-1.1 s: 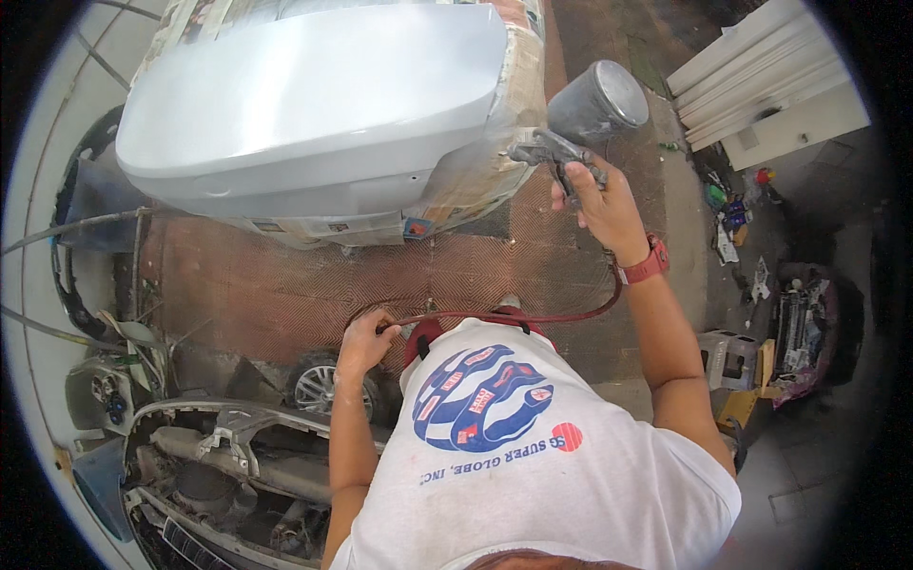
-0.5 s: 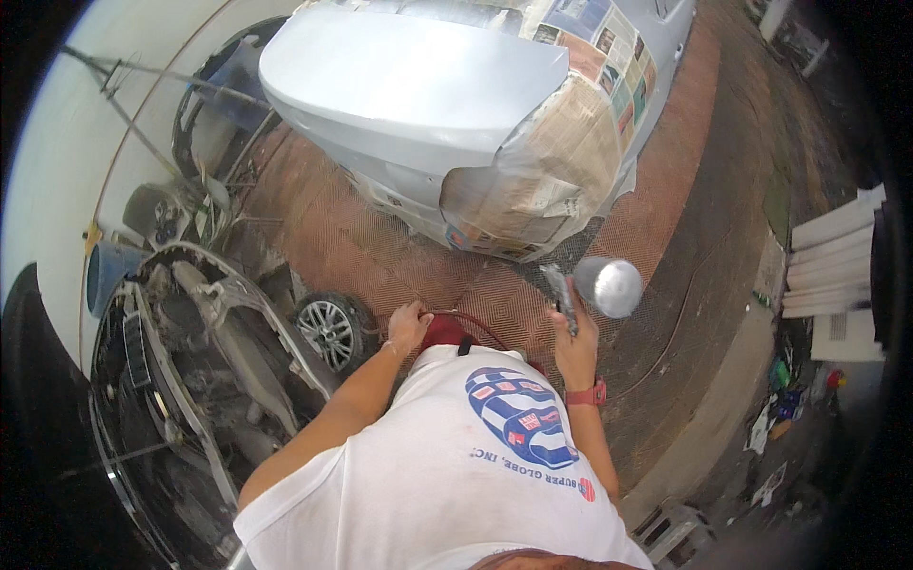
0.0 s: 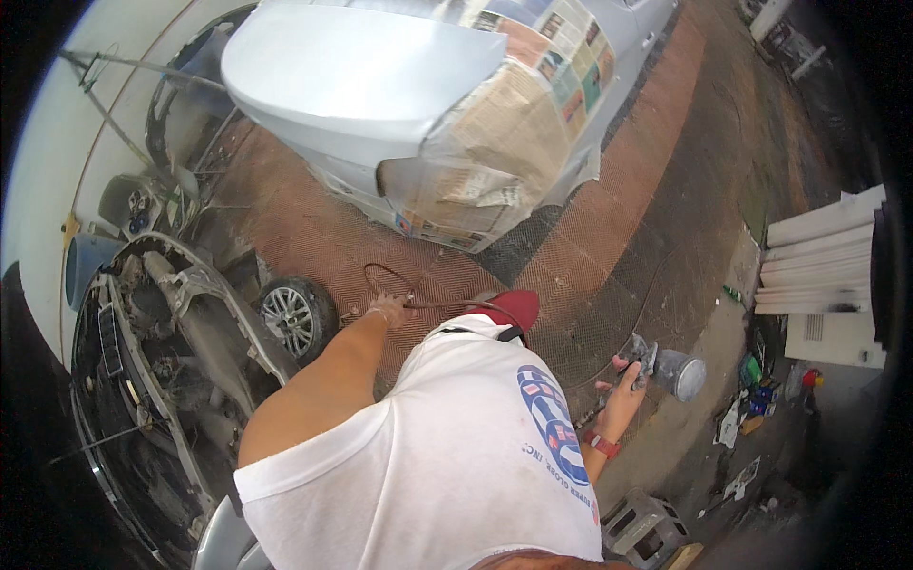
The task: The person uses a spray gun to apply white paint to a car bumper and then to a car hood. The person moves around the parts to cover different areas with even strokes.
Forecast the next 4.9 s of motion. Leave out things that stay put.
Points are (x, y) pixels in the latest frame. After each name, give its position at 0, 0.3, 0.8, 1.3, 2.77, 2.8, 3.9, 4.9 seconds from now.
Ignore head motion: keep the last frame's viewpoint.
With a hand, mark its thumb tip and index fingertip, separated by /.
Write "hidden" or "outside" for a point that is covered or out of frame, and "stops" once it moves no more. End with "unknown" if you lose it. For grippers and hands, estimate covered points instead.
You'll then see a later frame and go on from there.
gray spray gun with metal cup: (660, 368) (675, 351) (773, 266) (795, 224) (765, 138) (763, 143) (640, 275) (546, 328)
red air hose: (459, 304) (487, 302) (614, 258) (682, 229) (729, 294) (725, 300) (640, 386) (493, 434)
left hand: (417, 314)/(404, 299) (465, 317)/(449, 314) (563, 278)/(542, 280) (657, 241)/(635, 246) (754, 318)/(751, 328) (753, 322)/(751, 331) (695, 406)/(698, 408) (519, 504)/(525, 505)
right hand: (635, 361)/(630, 356) (654, 345)/(651, 341) (759, 260)/(763, 258) (788, 223)/(789, 218) (774, 152)/(762, 152) (773, 162)/(761, 160) (639, 309)/(619, 303) (519, 349)/(513, 332)

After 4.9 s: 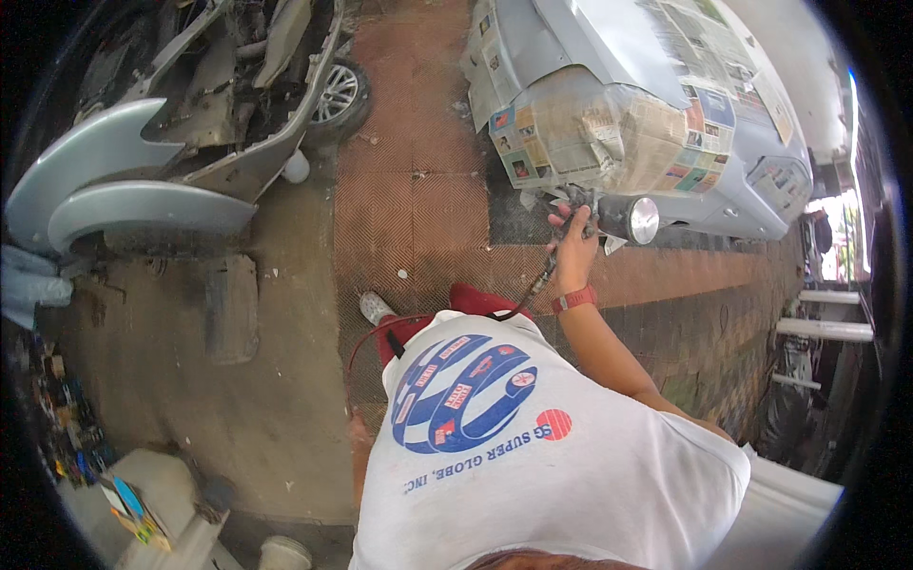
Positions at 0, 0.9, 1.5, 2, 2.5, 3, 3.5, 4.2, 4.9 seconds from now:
gray spray gun with metal cup: (606, 214) (611, 146) (660, 143) (617, 222) (630, 313) (652, 376) (679, 425) (727, 409) (769, 361)
red air hose: (392, 321) (404, 265) (420, 236) (386, 242) (392, 292) (471, 321) (576, 318) (674, 289) (704, 304)
left hand: (357, 405)/(356, 414) (334, 347)/(324, 359) (345, 303)/(333, 317) (324, 299)/(323, 315) (336, 343)/(333, 358) (395, 341)/(380, 351) (533, 299)/(524, 307) (667, 258)/(657, 256) (710, 270)/(697, 269)
right hand: (583, 206)/(571, 204) (583, 135)/(566, 141) (637, 124)/(639, 127) (594, 212)/(594, 206) (610, 304)/(601, 295) (642, 371)/(650, 363) (679, 412)/(677, 413) (731, 398)/(724, 396) (771, 350)/(766, 356)

